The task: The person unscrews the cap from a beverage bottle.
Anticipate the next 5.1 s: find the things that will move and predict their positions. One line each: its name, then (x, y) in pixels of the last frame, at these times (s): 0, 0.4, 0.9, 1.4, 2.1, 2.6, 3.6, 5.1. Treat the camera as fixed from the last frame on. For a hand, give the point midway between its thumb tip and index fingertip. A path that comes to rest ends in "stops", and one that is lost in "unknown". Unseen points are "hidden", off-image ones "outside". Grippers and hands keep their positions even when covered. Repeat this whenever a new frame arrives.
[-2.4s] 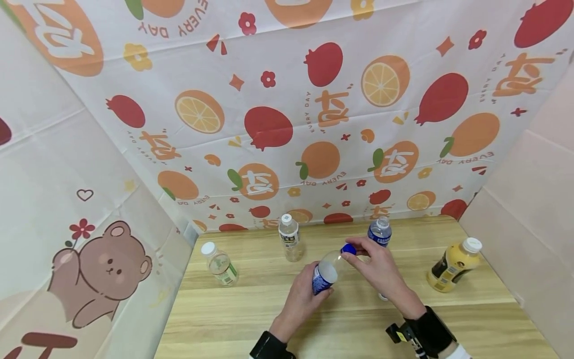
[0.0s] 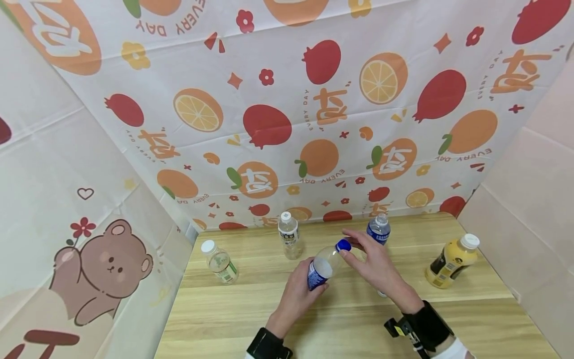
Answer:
clear bottle with dark blue label: (322, 269) (323, 269) (324, 270) (322, 270) (309, 269) (309, 269) (313, 270) (323, 271)
dark blue bottle cap: (343, 246) (345, 246) (346, 247) (349, 244) (365, 263) (368, 276) (365, 287) hidden
left hand: (320, 276) (321, 276) (321, 277) (319, 277) (306, 276) (306, 276) (309, 278) (321, 279)
right hand: (341, 245) (340, 248) (342, 249) (345, 248) (363, 266) (366, 280) (361, 292) (338, 264)

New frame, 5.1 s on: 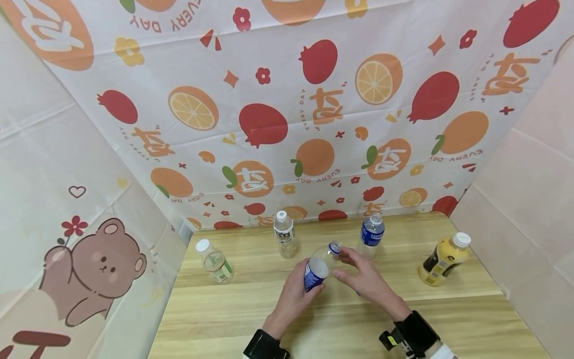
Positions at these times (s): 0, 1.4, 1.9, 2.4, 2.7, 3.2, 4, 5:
clear bottle with dark blue label: (318, 269) (327, 263) (337, 249) (335, 238) stops
left hand: (317, 277) (307, 277) (292, 281) (283, 285) (281, 286) (280, 285) (274, 254) (281, 231)
right hand: (333, 263) (334, 256) (341, 242) (336, 228) (334, 229) (335, 227) (349, 237) (360, 253)

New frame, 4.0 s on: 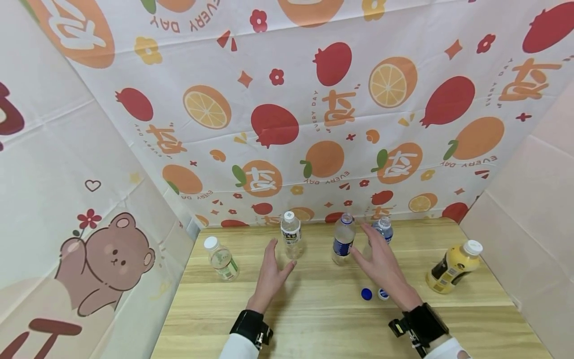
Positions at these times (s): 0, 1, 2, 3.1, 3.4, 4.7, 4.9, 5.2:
clear bottle with white and black label: (291, 235) (291, 232) (293, 242) (318, 268) (322, 272) (323, 280) stops
white bottle cap: (289, 216) (289, 216) (295, 227) (332, 252) (339, 256) (342, 265) stops
left hand: (281, 254) (288, 232) (293, 243) (319, 273) (322, 277) (321, 288) stops
right hand: (357, 240) (368, 256) (363, 254) (352, 255) (348, 254) (337, 268) stops

